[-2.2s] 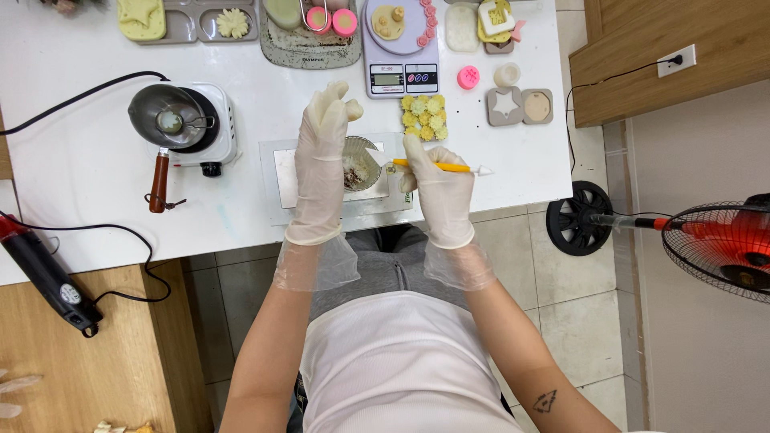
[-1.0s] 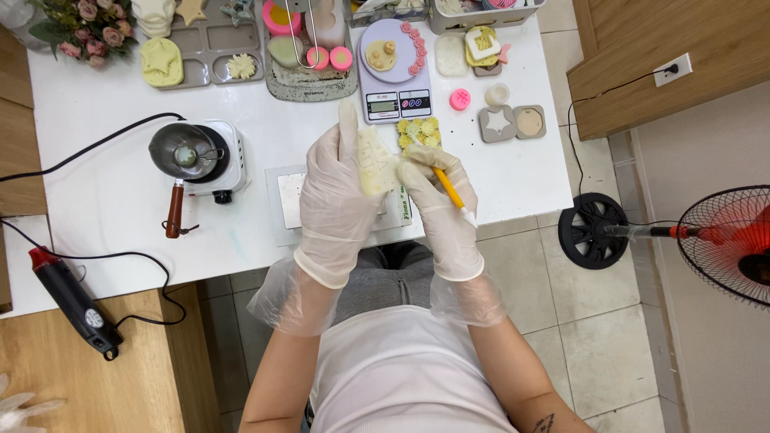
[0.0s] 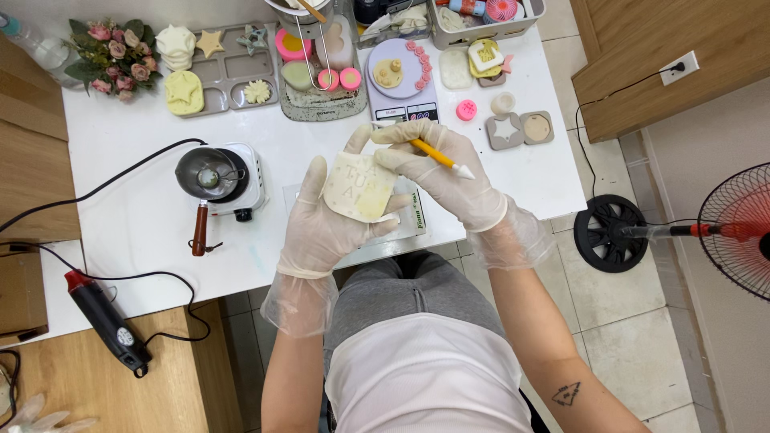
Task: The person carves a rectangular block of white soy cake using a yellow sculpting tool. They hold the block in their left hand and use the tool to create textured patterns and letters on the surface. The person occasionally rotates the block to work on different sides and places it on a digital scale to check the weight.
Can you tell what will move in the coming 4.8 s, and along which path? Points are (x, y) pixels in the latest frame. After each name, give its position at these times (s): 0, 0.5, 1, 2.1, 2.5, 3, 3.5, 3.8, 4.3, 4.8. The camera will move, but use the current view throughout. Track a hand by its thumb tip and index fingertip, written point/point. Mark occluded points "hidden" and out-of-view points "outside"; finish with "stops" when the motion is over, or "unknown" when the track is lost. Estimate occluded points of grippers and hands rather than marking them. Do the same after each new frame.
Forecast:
yellow sculpting tool with white tips: (428, 150) (439, 194) (433, 195) (421, 203) (431, 196) (439, 189) (436, 194) (429, 196) (438, 193) (437, 208)
left hand: (307, 159)/(367, 140) (325, 149)/(366, 139) (332, 148)/(377, 154) (342, 149)/(381, 156) (344, 148)/(385, 158) (340, 146)/(387, 157) (339, 146)/(385, 158) (361, 157)/(388, 161) (372, 160)/(399, 167) (345, 145)/(373, 153)
right hand: (390, 149)/(384, 133) (410, 173)/(399, 173) (400, 185)/(394, 184) (387, 191)/(387, 193) (396, 187)/(387, 192) (411, 181)/(393, 189) (404, 186)/(393, 190) (396, 190)/(391, 191) (403, 192)/(396, 197) (407, 205)/(398, 193)

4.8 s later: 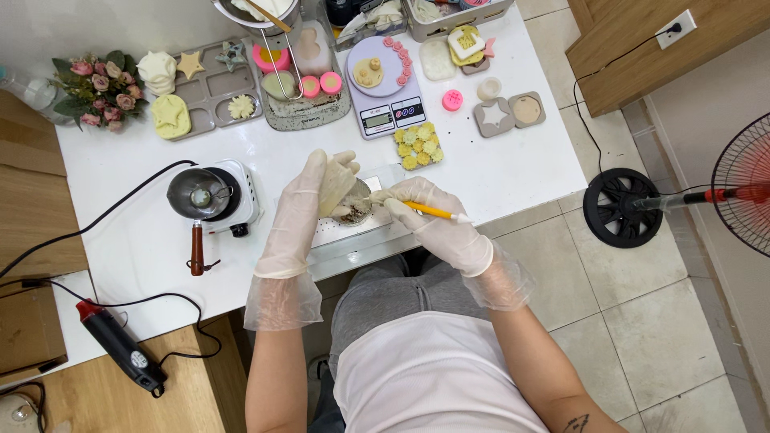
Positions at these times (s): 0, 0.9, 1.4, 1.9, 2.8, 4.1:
yellow sculpting tool with white tips: (420, 207) (422, 178) (403, 188) (404, 193) (407, 193) (412, 199)
left hand: (314, 155)/(350, 157) (297, 146)/(354, 153) (299, 145)/(356, 158) (305, 149)/(358, 165) stops
right hand: (389, 207)/(378, 196) (386, 176)/(379, 174) (368, 184)/(361, 177) (368, 192)/(362, 183) (373, 191)/(366, 189) (378, 197)/(375, 194)

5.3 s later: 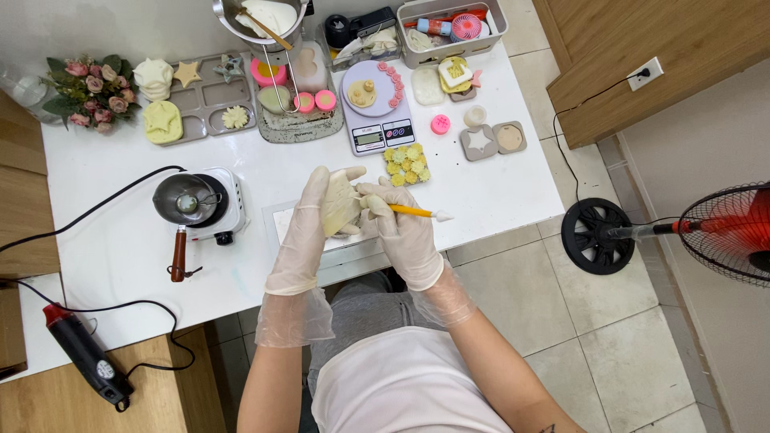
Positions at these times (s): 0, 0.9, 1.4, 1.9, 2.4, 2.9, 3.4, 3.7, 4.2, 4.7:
left hand: (316, 171)/(361, 173) (308, 172)/(355, 169) (311, 171)/(358, 170) (311, 173)/(358, 175) (317, 174)/(361, 176) (318, 175)/(360, 176) (316, 175)/(359, 176) (320, 174)/(363, 177) (330, 181)/(367, 182) (326, 179)/(365, 181)
right hand: (373, 201)/(364, 191) (370, 205)/(363, 204) (374, 209)/(369, 209) (371, 209)/(365, 206) (372, 214)/(367, 212) (373, 212)/(363, 208) (379, 211)/(371, 211) (381, 208)/(371, 206) (381, 210)/(370, 213) (383, 206)/(375, 207)

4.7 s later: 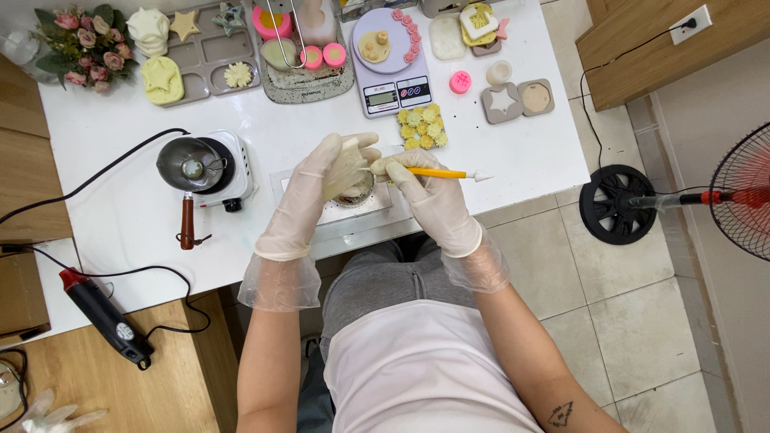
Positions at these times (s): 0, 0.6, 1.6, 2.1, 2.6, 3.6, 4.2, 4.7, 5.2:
cream-white rectangular soy wax block: (344, 170) (331, 162) (327, 163) (331, 164) stops
yellow sculpting tool with white tips: (428, 172) (419, 194) (431, 162) (403, 172) (405, 174) (405, 174) (403, 181) (402, 177) (406, 164)
left hand: (330, 136)/(373, 139) (314, 130)/(353, 133) (305, 123)/(350, 137) (309, 125)/(352, 138) (311, 123)/(355, 137) (313, 125)/(355, 140) (311, 125)/(354, 137) (312, 126)/(354, 139) (319, 131)/(359, 143)
right hand: (392, 168)/(382, 169) (390, 191)/(378, 180) (394, 157)/(387, 157) (364, 167)/(366, 160) (363, 168)/(368, 165) (369, 168)/(373, 160) (364, 173)/(367, 168) stops

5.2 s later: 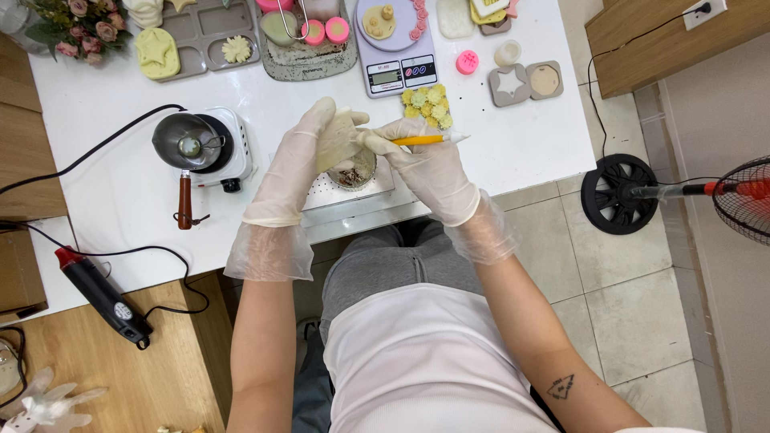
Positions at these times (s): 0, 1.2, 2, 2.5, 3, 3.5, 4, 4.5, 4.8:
yellow sculpting tool with white tips: (411, 141) (412, 138) (423, 150) (439, 150) (436, 141) (418, 153) stops
left hand: (322, 102)/(363, 118) (328, 107)/(366, 123) (327, 105)/(361, 118) (315, 101)/(355, 115) (292, 98)/(347, 95) (289, 98)/(353, 94) (296, 90)/(367, 109) (307, 92)/(371, 116) (306, 90)/(372, 119)
right hand: (372, 146)/(372, 140) (372, 149)/(366, 146) (388, 154)/(379, 147) (405, 153)/(397, 143) (395, 139)/(390, 128) (377, 150)/(373, 136) stops

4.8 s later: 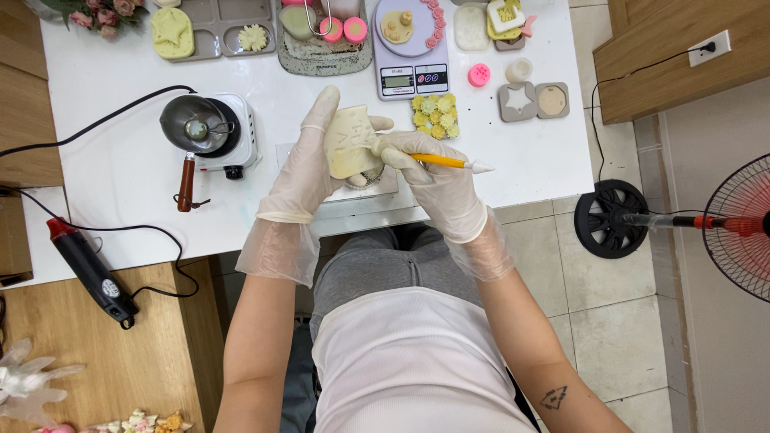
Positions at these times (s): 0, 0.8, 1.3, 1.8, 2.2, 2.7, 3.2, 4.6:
cream-white rectangular soy wax block: (351, 142) (352, 140) (355, 141) (355, 146) (369, 137) (399, 148) (362, 165) (374, 163)
yellow sculpting tool with white tips: (432, 159) (430, 150) (419, 139) (416, 132) (437, 135) (470, 141) (421, 161) (428, 164)
left hand: (326, 90)/(386, 126) (329, 85)/(386, 125) (342, 93)/(390, 128) (343, 100)/(396, 133) (359, 86)/(402, 121) (396, 99)/(434, 125) (348, 125)/(390, 136) (370, 137)/(404, 137)
right hand: (389, 156)/(384, 148) (389, 151)/(382, 145) (384, 145)/(382, 143) (380, 146)/(378, 148) (400, 137)/(395, 140) (431, 144)/(427, 142) (380, 169)/(382, 157) (390, 164)/(394, 157)

